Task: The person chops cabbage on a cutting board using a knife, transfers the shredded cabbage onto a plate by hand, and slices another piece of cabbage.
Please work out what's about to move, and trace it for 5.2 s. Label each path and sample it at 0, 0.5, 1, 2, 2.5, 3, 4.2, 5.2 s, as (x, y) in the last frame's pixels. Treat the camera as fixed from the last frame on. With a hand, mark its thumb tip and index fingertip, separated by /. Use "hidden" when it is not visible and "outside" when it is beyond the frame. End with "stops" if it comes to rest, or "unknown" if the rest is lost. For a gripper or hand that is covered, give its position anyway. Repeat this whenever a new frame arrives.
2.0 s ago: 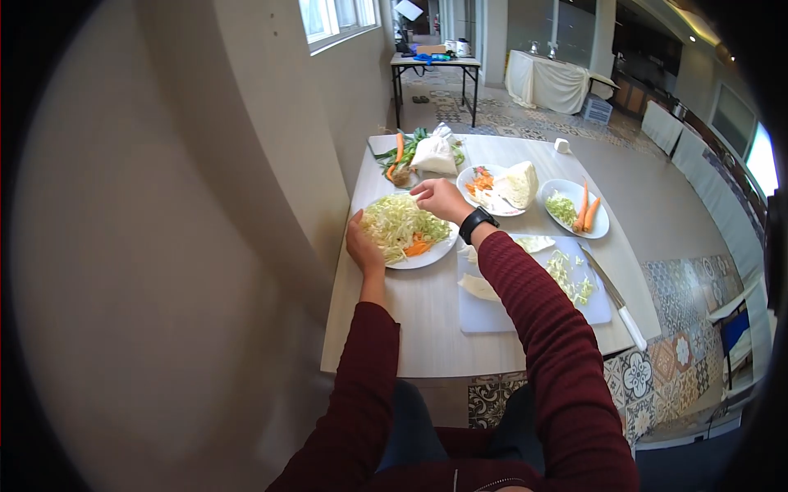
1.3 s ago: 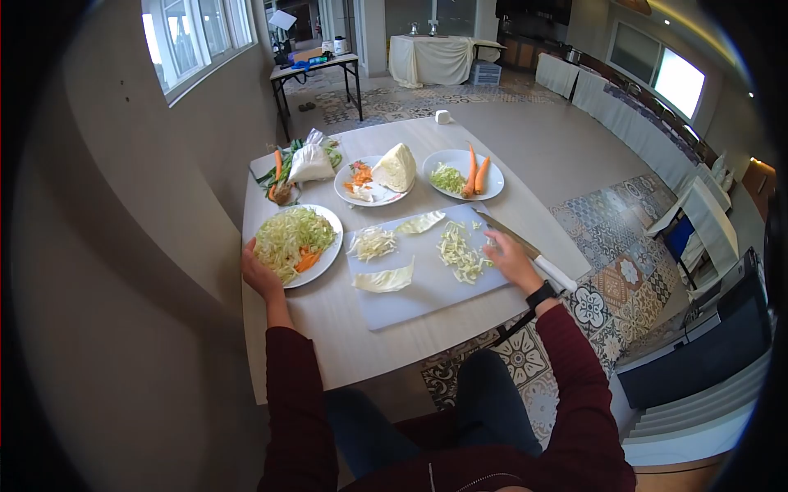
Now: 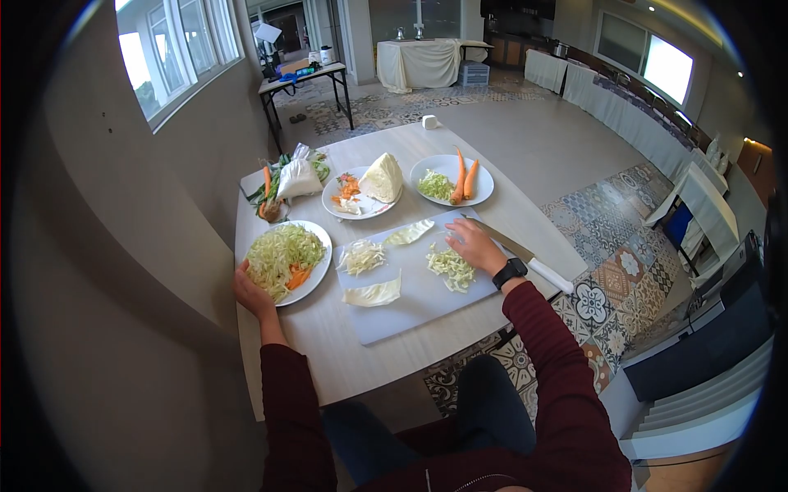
handful of shredded green cabbage: (452, 268) (447, 269) (447, 274) (459, 258) (464, 251) (350, 203) hidden hidden
right hand: (447, 240)/(448, 227) (440, 263)/(435, 252) (429, 259)/(430, 253) (434, 271)/(430, 262) (460, 226)/(456, 223) (353, 181)/(349, 174) (287, 237)/(284, 229) (440, 277)/(438, 269)

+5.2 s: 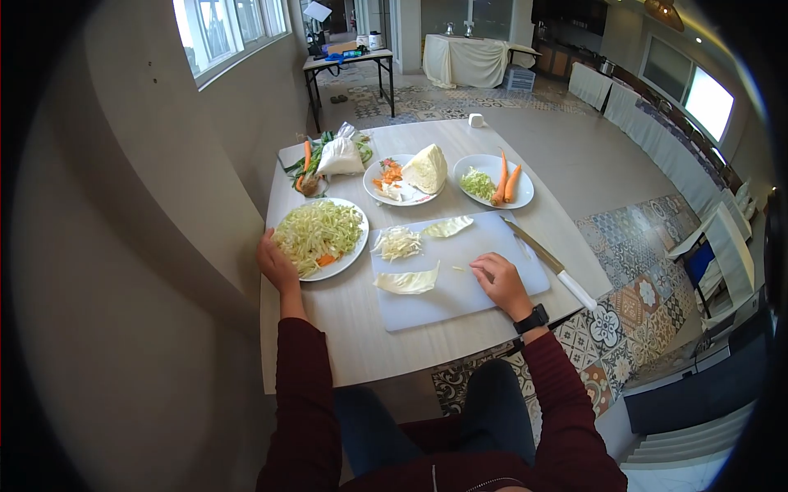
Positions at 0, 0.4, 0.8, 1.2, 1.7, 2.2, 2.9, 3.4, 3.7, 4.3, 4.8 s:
small bunch of cabbage scraps: (488, 276) (477, 268) (484, 270) (492, 277) (489, 274) (491, 271) (496, 260) (369, 186) (322, 209) (311, 205) hidden
left hand: (263, 241)/(270, 230) (246, 251)/(256, 236) (251, 245)/(261, 232) (252, 246)/(262, 233) (251, 245)/(262, 233) (252, 245)/(262, 233) stops
right hand: (474, 275)/(473, 267) (468, 269)/(470, 267) (490, 271)/(481, 261) (500, 290)/(492, 274) (496, 283)/(493, 272) (494, 287)/(486, 271) (494, 261)/(493, 255) (371, 192)/(370, 187) (316, 211)/(317, 208) (313, 208)/(312, 204) (348, 239)/(339, 219)

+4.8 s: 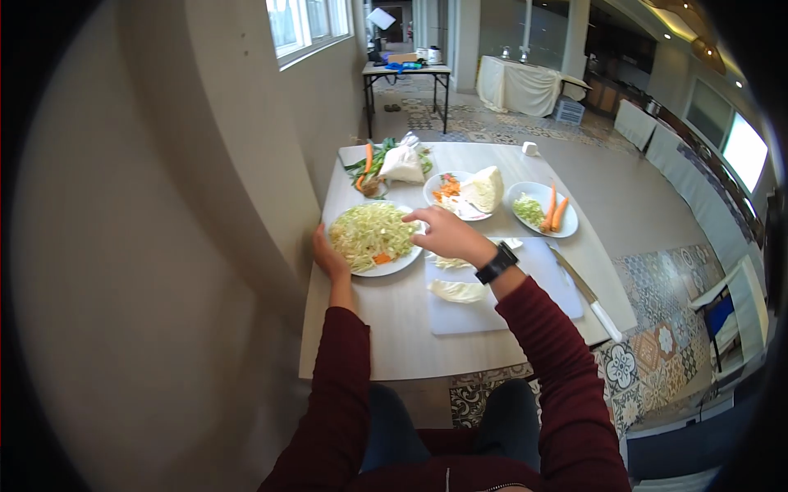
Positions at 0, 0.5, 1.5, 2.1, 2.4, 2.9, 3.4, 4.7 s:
white-handled kitchen knife: (586, 290) (586, 290) (588, 294) (583, 305) (558, 347) (556, 364) (552, 361) (534, 364)
broad curved cabbage leaf piece: (457, 292) (457, 292) (469, 285) (475, 301) (478, 312) (474, 306) (485, 293) (492, 299)
left hand: (316, 231)/(323, 223) (375, 268)/(367, 249) (447, 303)/(438, 281) (450, 304)/(445, 287) (460, 312)/(454, 286) (467, 324)/(457, 295) (494, 310)/(475, 296) (501, 318)/(481, 302)
right hand: (415, 241)/(407, 221) (605, 298)/(606, 288) (594, 314)/(604, 309) (588, 331)/(596, 327) (564, 366)/(556, 373) (558, 391)/(562, 365) (555, 391)/(560, 361) (538, 396)/(546, 364)

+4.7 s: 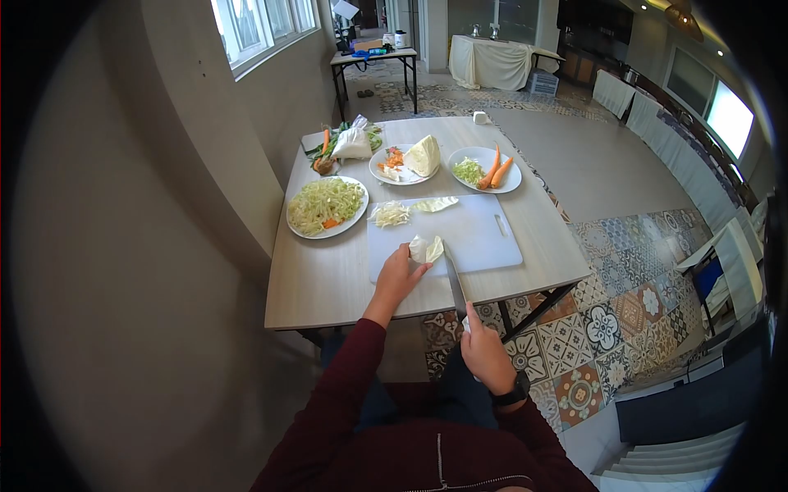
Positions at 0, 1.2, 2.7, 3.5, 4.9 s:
white-handled kitchen knife: (461, 304) (455, 294) (464, 291) (476, 283) (463, 294)
right hand: (466, 334)/(473, 303) (459, 333)/(463, 301) (471, 312)/(471, 287) (487, 308)/(482, 285) (471, 323)/(472, 297)

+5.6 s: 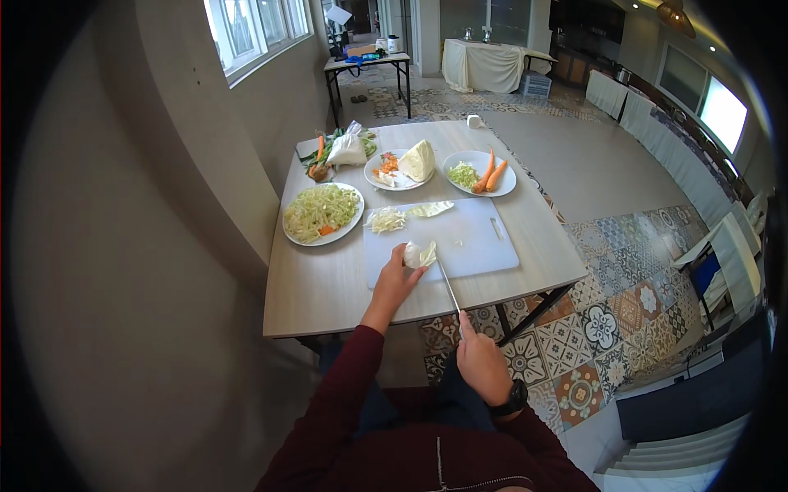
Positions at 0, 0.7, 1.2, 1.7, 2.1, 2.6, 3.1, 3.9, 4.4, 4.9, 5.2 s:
white-handled kitchen knife: (457, 307) (450, 295) (450, 291) (465, 299) (468, 301) (456, 307) (452, 298) (451, 296) (450, 297) (462, 301) (454, 302)
right hand: (462, 344)/(466, 314) (456, 329)/(457, 304) (456, 325)/(457, 298) (474, 325)/(474, 298) (477, 329)/(476, 301) (464, 339)/(464, 310) (458, 330)/(459, 303) (457, 330)/(458, 304) (455, 328)/(456, 302) (468, 328)/(469, 302) (463, 332)/(462, 304)

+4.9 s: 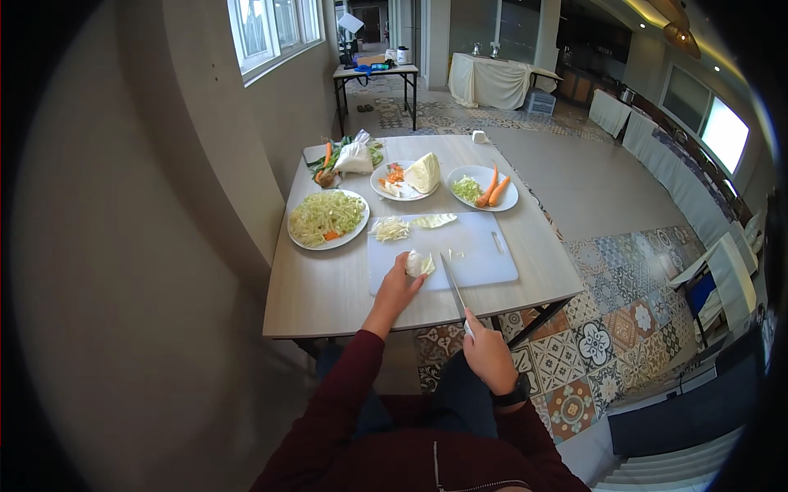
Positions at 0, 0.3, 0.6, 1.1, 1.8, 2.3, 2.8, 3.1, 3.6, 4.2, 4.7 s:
white-handled kitchen knife: (463, 310) (455, 311) (453, 312) (456, 322) (446, 290) (455, 311) (461, 309) (455, 309) (453, 312) (450, 294) (451, 311)
right hand: (468, 336)/(469, 311) (463, 340)/(463, 313) (461, 341)/(461, 315) (463, 352)/(463, 325) (452, 316)/(451, 293) (465, 337)/(464, 310) (468, 335)/(469, 308) (464, 338)/(464, 309) (460, 342)/(461, 315) (456, 323)/(456, 300) (456, 343)/(458, 316)

